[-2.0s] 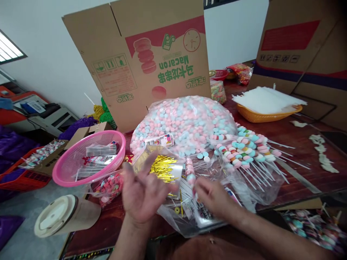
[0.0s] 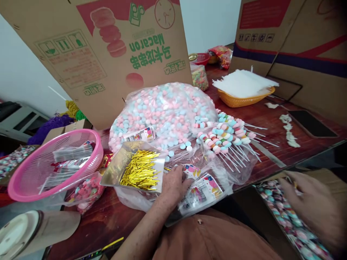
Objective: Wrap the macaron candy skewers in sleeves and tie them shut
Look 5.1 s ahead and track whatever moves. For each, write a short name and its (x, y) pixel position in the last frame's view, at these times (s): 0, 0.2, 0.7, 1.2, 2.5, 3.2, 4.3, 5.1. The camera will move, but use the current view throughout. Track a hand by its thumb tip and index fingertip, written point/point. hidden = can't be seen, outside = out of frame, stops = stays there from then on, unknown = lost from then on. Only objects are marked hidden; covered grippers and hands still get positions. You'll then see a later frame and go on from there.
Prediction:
macaron candy skewer: hidden hidden hidden hidden hidden hidden (226, 161) (216, 171)
clear printed candy sleeve: (189, 172) (189, 173) (191, 173) (195, 172) (202, 168) (200, 167) (193, 170) (199, 174)
left hand: (191, 181)/(186, 176) (190, 182)/(184, 174) (187, 177)/(189, 177) (190, 177)/(191, 182) (203, 176)/(200, 187) (196, 169)/(196, 175) (179, 169)/(182, 173) (200, 182)/(197, 169)
right hand: (269, 178)/(267, 172) (212, 182)/(208, 179) (200, 177)/(196, 165) (197, 174)/(196, 176) (212, 173)/(214, 177) (212, 162)/(214, 171) (264, 163)/(248, 161) (249, 172)/(237, 175)

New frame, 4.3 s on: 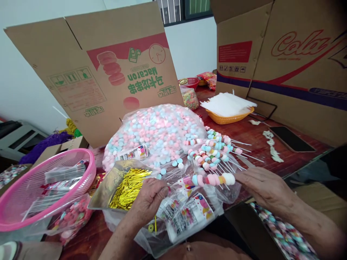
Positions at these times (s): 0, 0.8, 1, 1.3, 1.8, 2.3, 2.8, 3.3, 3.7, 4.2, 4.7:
macaron candy skewer: (211, 180) (203, 191) (198, 200) (191, 204) (187, 203) (190, 203) (179, 205) (161, 210) (149, 243) outside (133, 243)
clear printed candy sleeve: (180, 190) (186, 195) (187, 196) (188, 199) (182, 199) (189, 202) (181, 203) (161, 210) (149, 243) outside (133, 243)
left hand: (166, 190)/(170, 194) (187, 204)/(185, 189) (197, 214)/(191, 205) (201, 223)/(192, 199) (184, 207)/(178, 198) (196, 214)/(189, 202) (181, 213)/(182, 218) (164, 199)/(167, 207) (165, 218)/(163, 228) (155, 242)/(152, 253) (127, 249)/(136, 245)
right hand: (244, 183)/(231, 180) (232, 192)/(222, 195) (225, 199)/(220, 203) (211, 206)/(211, 212) (214, 208)/(213, 215) (201, 205)/(202, 210) (193, 194)/(198, 200) (166, 196)/(169, 200) (162, 202)/(162, 204) (165, 228)/(157, 228) (133, 223)/(139, 232)

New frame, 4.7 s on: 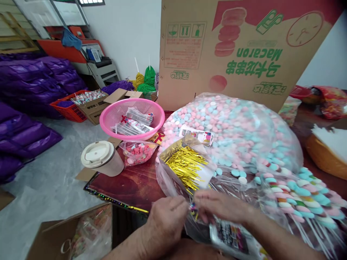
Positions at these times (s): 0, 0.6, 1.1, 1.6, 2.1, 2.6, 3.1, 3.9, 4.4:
macaron candy skewer: (190, 210) (164, 203) (179, 203) (186, 177) (194, 187) (222, 203) (242, 242) (237, 219) (243, 240)
clear printed candy sleeve: (190, 210) (164, 203) (179, 203) (186, 177) (194, 187) (222, 203) (242, 242) (237, 219) (243, 240)
gold twist tie: hidden hidden (206, 183) (193, 168) (203, 176) (227, 185) (251, 220) (247, 205) (251, 213)
left hand: (184, 210)/(188, 212) (171, 183)/(170, 186) (187, 183)/(181, 180) (194, 164)/(189, 164) (201, 170)/(198, 169) (231, 188)/(224, 189) (253, 219)/(243, 215) (251, 203)/(236, 202) (261, 211)/(245, 209)
right hand: (194, 194)/(199, 206) (192, 161)/(191, 165) (200, 170)/(200, 174) (195, 171)/(196, 177) (208, 174)/(208, 183) (227, 186)/(234, 197) (258, 230)/(251, 232) (250, 208)/(238, 208) (256, 215)/(244, 217)

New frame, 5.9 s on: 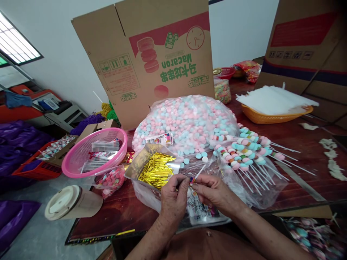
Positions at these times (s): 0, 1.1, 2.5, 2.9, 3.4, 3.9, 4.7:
macaron candy skewer: (188, 191) (190, 211) (189, 197) (184, 208) (229, 188) hidden hidden
clear printed candy sleeve: (188, 191) (190, 211) (189, 197) (184, 208) (229, 188) hidden hidden
gold twist tie: (191, 183) (190, 189) (194, 180) (191, 190) (243, 191) hidden hidden
clear printed candy sleeve: hidden hidden hidden hidden hidden (204, 180) (212, 182)
left hand: (188, 180)/(189, 182) (199, 182)/(196, 184) (155, 165)/(180, 169) (198, 191)/(197, 203) (217, 184)/(218, 170) (204, 186)/(197, 182) (211, 188)/(211, 187)
right hand: (191, 186)/(193, 192) (191, 192)/(187, 194) (194, 179)/(199, 188) (196, 195)/(196, 198) (256, 206)/(254, 206) (277, 212)/(268, 206) (218, 183)/(214, 184)

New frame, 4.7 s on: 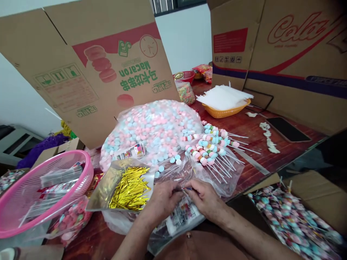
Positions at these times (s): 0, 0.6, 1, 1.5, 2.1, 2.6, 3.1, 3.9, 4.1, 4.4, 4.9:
clear printed candy sleeve: (182, 188) (185, 184) (176, 178) (193, 167) (202, 151) (203, 152) (200, 158) (179, 193) (174, 195) (178, 191) (169, 193)
macaron candy skewer: hidden hidden hidden (224, 151) (213, 146) (213, 144) (206, 149) (195, 162) (180, 164) (184, 162) (195, 180)
left hand: (182, 194)/(183, 194) (176, 187)/(178, 189) (166, 183)/(169, 182) (185, 156)/(181, 167) (200, 145)/(200, 142) (200, 145)/(202, 140) (193, 145)/(197, 138) (173, 182)/(167, 187) (169, 183)/(165, 187) (177, 196)/(173, 200) (154, 194)/(162, 192)
right hand: (187, 188)/(184, 190) (208, 163)/(208, 171) (234, 159)/(225, 156) (241, 159)/(234, 156) (234, 154)/(226, 152) (234, 152)/(228, 154) (224, 163)/(218, 161) (196, 173)/(192, 181) (179, 189)/(183, 190) (182, 182)/(190, 190) (221, 182)/(206, 178)

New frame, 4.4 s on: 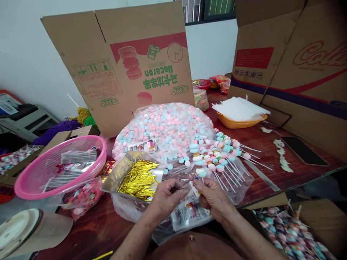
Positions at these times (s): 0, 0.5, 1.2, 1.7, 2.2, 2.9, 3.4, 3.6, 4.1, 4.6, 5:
clear printed candy sleeve: (190, 188) (182, 187) (188, 183) (198, 186) (189, 183) (190, 189) (185, 177) (181, 176) (171, 168) (176, 175) (177, 168)
macaron candy skewer: (198, 162) (206, 181) (214, 187) (219, 160) (209, 165) (198, 173) (189, 180) (182, 177) (171, 168) (176, 175) (176, 167)
left hand: (188, 191)/(183, 195) (168, 185)/(174, 185) (178, 182)/(181, 181) (187, 190)/(193, 187) (178, 188)/(180, 190) (175, 184)/(179, 184) (165, 159)/(168, 153) (183, 157)/(181, 157) (181, 163)/(184, 174) (181, 161)/(182, 171) (184, 189)/(182, 178)
right hand: (195, 179)/(201, 190) (233, 187)/(218, 181) (245, 189)/(225, 182) (211, 187)/(204, 188) (209, 185)/(210, 193) unknown

